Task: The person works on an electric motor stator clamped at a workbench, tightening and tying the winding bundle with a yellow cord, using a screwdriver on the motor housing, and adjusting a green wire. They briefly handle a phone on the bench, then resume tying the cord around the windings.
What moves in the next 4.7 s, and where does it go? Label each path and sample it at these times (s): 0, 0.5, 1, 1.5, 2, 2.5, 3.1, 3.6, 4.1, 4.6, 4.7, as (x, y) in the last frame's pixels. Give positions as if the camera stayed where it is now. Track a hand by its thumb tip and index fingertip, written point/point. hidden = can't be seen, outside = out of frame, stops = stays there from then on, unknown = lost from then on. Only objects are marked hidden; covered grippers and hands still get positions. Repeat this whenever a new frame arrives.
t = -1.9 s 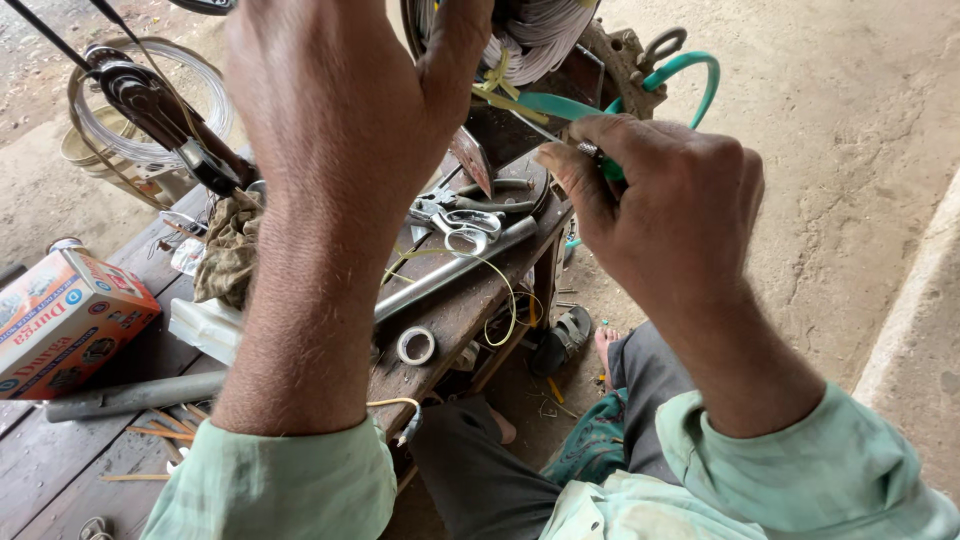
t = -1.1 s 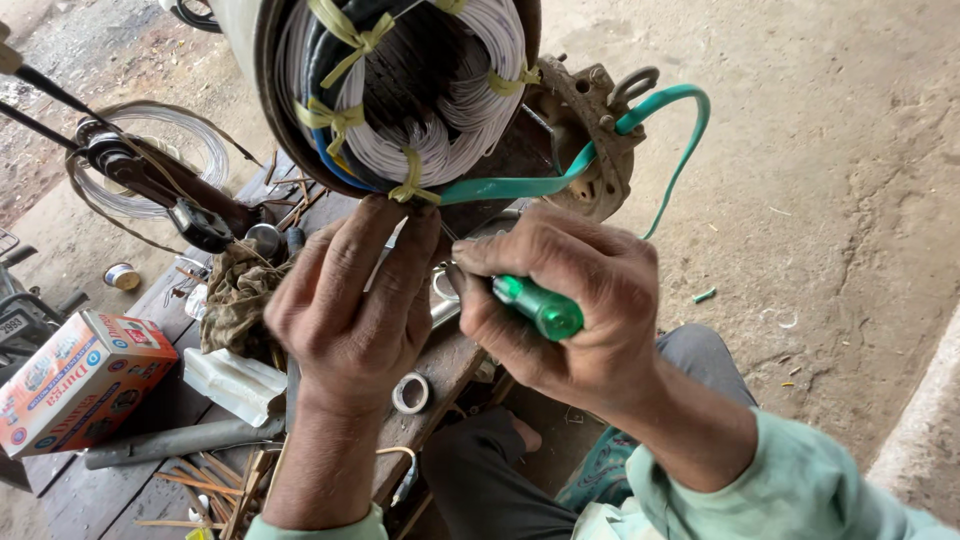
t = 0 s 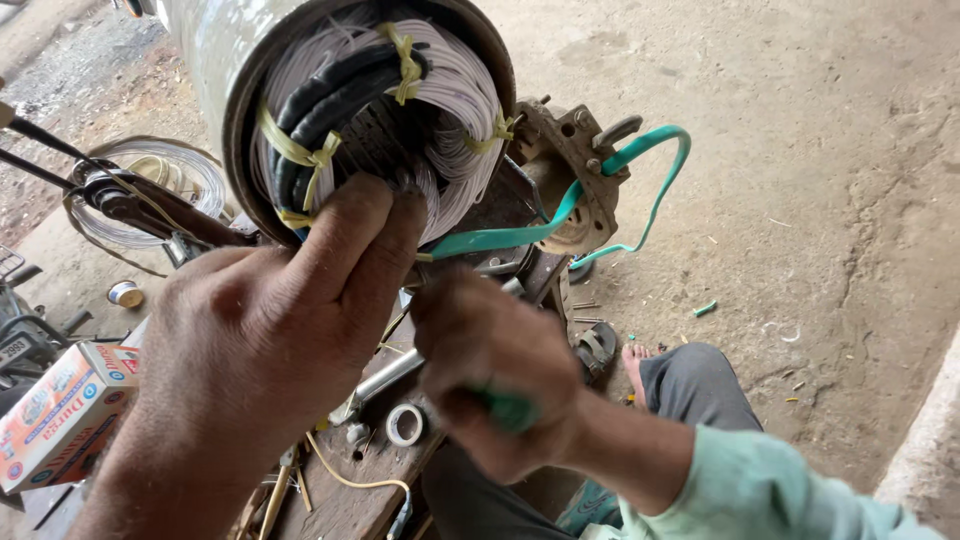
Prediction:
green-handled screwdriver: (487, 397) (415, 302) (437, 329) (626, 278) (551, 310) (608, 287) (608, 292) (563, 244) (637, 213) (632, 176) (571, 187)
left hand: (366, 269)/(406, 201) (337, 294)/(413, 196) (384, 268)/(421, 200) (466, 262)/(441, 196) (469, 286)/(449, 198) (471, 282)/(455, 198) (477, 268)/(432, 143) (453, 258)/(426, 138) (473, 262)/(445, 155) (483, 264)/(462, 165) (485, 260)/(466, 158)
right hand: (421, 378)/(423, 377) (395, 402)/(410, 390) (432, 494)/(466, 446) (565, 381)/(560, 316) (547, 326)/(540, 297) (619, 310)/(598, 280) (587, 320)/(600, 250) (546, 332)/(574, 253) (612, 219)/(581, 214) (650, 187)/(564, 193) (651, 204)/(561, 198)

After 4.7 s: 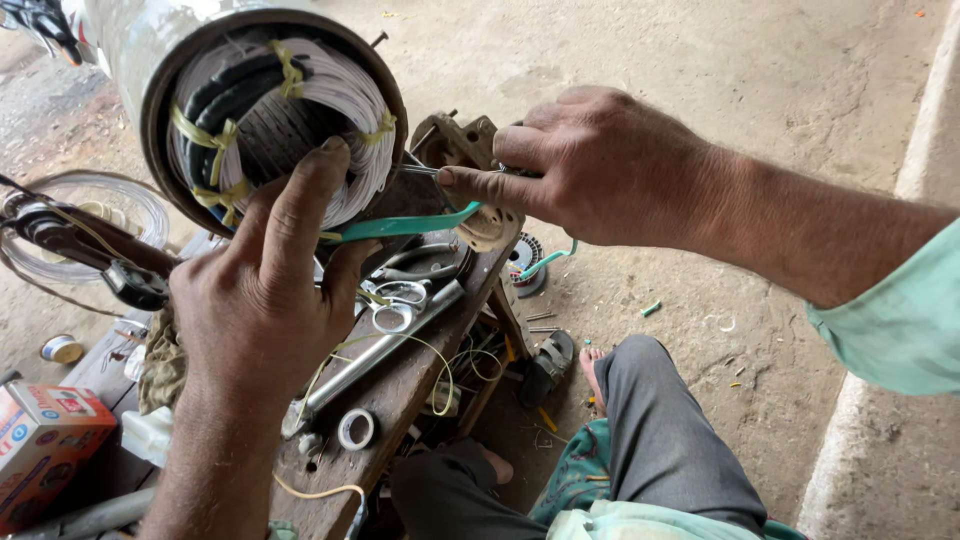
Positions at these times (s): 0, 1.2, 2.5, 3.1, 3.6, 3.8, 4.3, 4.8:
green-handled screwdriver: (442, 172) (443, 250) (430, 258) (464, 146) (476, 196) (481, 158) (475, 165) (488, 144)
left hand: (377, 235)/(335, 142) (364, 231)/(316, 133) (355, 222)/(314, 127) (333, 220)/(317, 128) (344, 215)/(316, 122) (341, 220)/(317, 129) stops
right hand: (509, 184)/(433, 180) (430, 266)/(419, 204) (420, 259)/(412, 219) (459, 157)/(473, 112) (474, 189)/(487, 165) (478, 172)/(494, 148) (480, 173)/(493, 172) (481, 153)/(491, 147)

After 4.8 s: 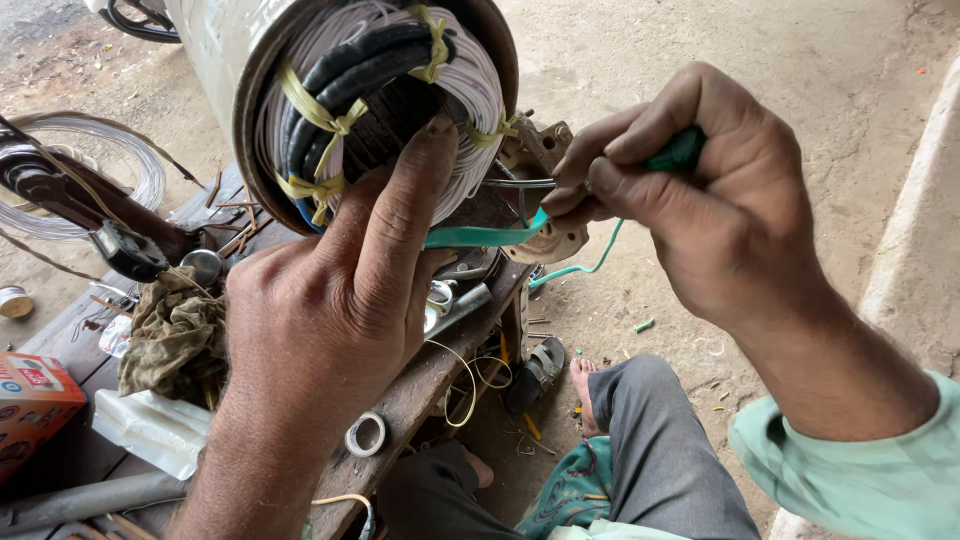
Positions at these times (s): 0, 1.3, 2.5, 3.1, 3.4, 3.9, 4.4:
green-handled screwdriver: (622, 172) (562, 139) hidden hidden (579, 97) (571, 116) (563, 134)
left hand: (426, 238)/(437, 132) (461, 72)/outside (394, 88)/outside (417, 105)/outside (418, 106)/outside stops
right hand: (608, 181)/(630, 178) (613, 129)/(631, 119) (661, 101)/(684, 105) (689, 105)/(713, 110) (700, 119)/(715, 128) (640, 136)/(660, 131) (641, 169)/(648, 145)

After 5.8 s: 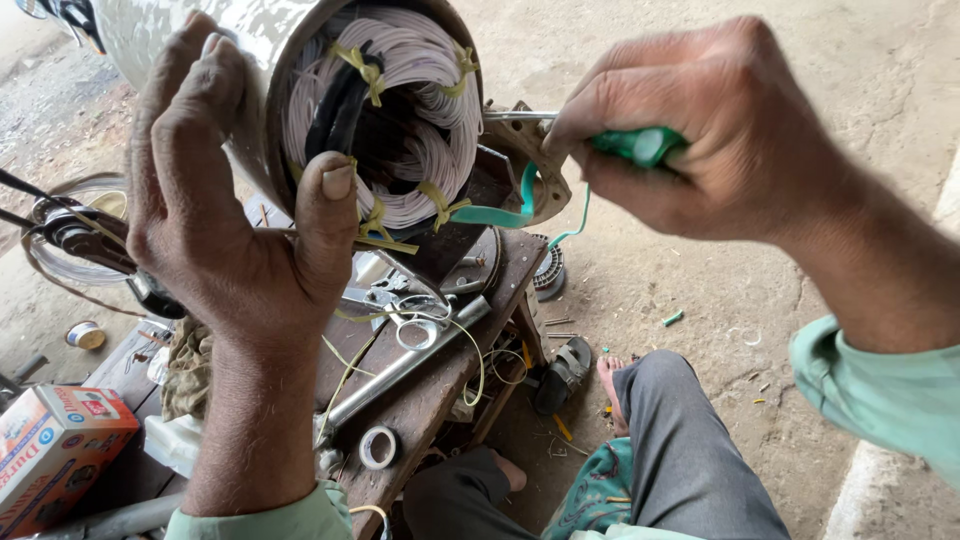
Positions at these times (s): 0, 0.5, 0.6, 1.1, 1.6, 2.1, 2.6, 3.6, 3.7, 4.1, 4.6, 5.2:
green-handled screwdriver: (600, 138) (581, 169) (578, 167) (549, 193) (539, 228) (527, 253) (454, 261) (511, 72) (502, 84) (533, 57) (553, 24) (549, 47)
left hand: (333, 165)/(225, 70) (339, 167)/(230, 74) (338, 166)/(228, 75) (337, 169)/(224, 76) (335, 172)/(221, 80) (334, 175)/(224, 77) (335, 174)/(221, 80) (334, 175)/(225, 88) (334, 172)/(226, 84) (334, 172)/(227, 80) (368, 181)/(229, 79) (355, 175)/(232, 87)
right hand: (584, 160)/(571, 151) (549, 175)/(540, 176) (563, 178)/(556, 177) (529, 219)/(533, 219) (523, 245)/(540, 236) (511, 253)/(494, 241) (467, 284)/(453, 232) (535, 30)/(527, 42) (527, 45)/(537, 51) (552, 19)/(533, 33) (537, 28)/(531, 46) (531, 63)/(529, 51)

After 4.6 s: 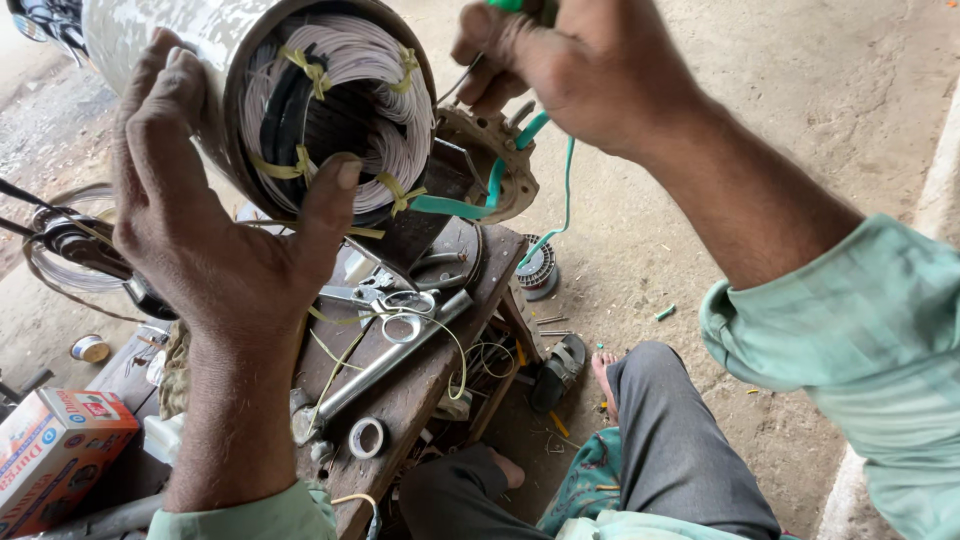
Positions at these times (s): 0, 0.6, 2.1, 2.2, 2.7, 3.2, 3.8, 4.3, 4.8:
green-handled screwdriver: (495, 23) (487, 43) (493, 38) (501, 34) (542, 59) (537, 64) (505, 45) (556, 60) (544, 36)
left hand: (326, 168)/(195, 79) (317, 164)/(197, 85) (300, 176)/(209, 106) (300, 179)/(212, 113) (301, 183)/(203, 104) (302, 177)/(192, 96) (301, 183)/(179, 93) (299, 180)/(193, 98) (299, 170)/(206, 96)
right hand: (479, 26)/(479, 43) (470, 58)/(472, 48) (490, 61)/(490, 57) (494, 52)/(491, 51) (525, 76)/(529, 45) (518, 77)/(547, 44) (519, 48)/(513, 49) (554, 55)/(558, 28) (552, 51)/(556, 29)

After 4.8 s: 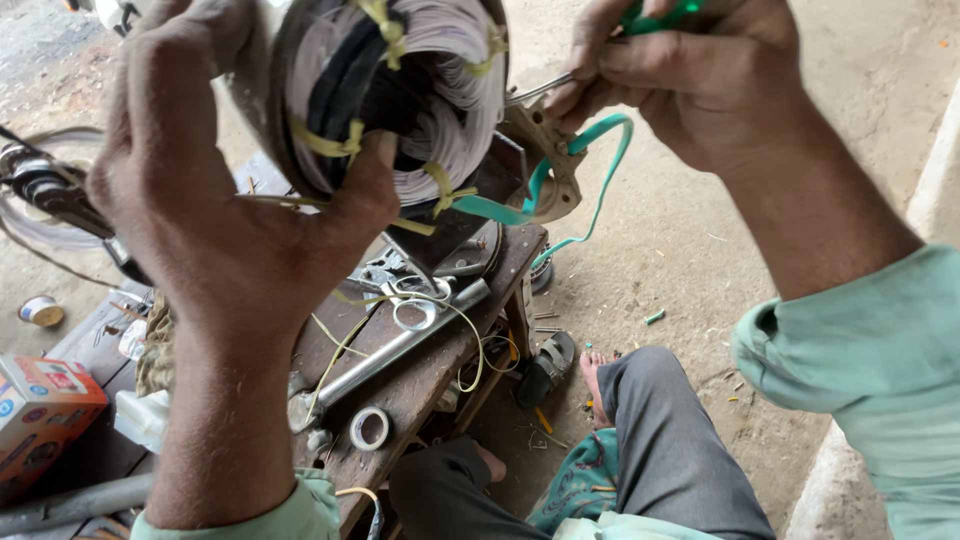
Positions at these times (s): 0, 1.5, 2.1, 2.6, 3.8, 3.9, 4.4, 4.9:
green-handled screwdriver: (627, 33) (586, 134) (563, 127) (529, 130) (507, 167) (511, 168) (509, 173) (501, 175)
left hand: (340, 159)/(246, 62) (351, 140)/(250, 19) (353, 128)/(245, 8) (351, 124)/(241, 9) (330, 152)/(244, 32) (329, 154)/(245, 29) (342, 149)/(241, 32) (348, 155)/(223, 8)
right hand: (632, 50)/(645, 26) (564, 151)/(569, 104) (560, 157)/(567, 120) (543, 141)/(572, 135) (532, 184)/(524, 169) (526, 179)/(517, 172) (520, 182)/(519, 180) (510, 193)/(511, 169)

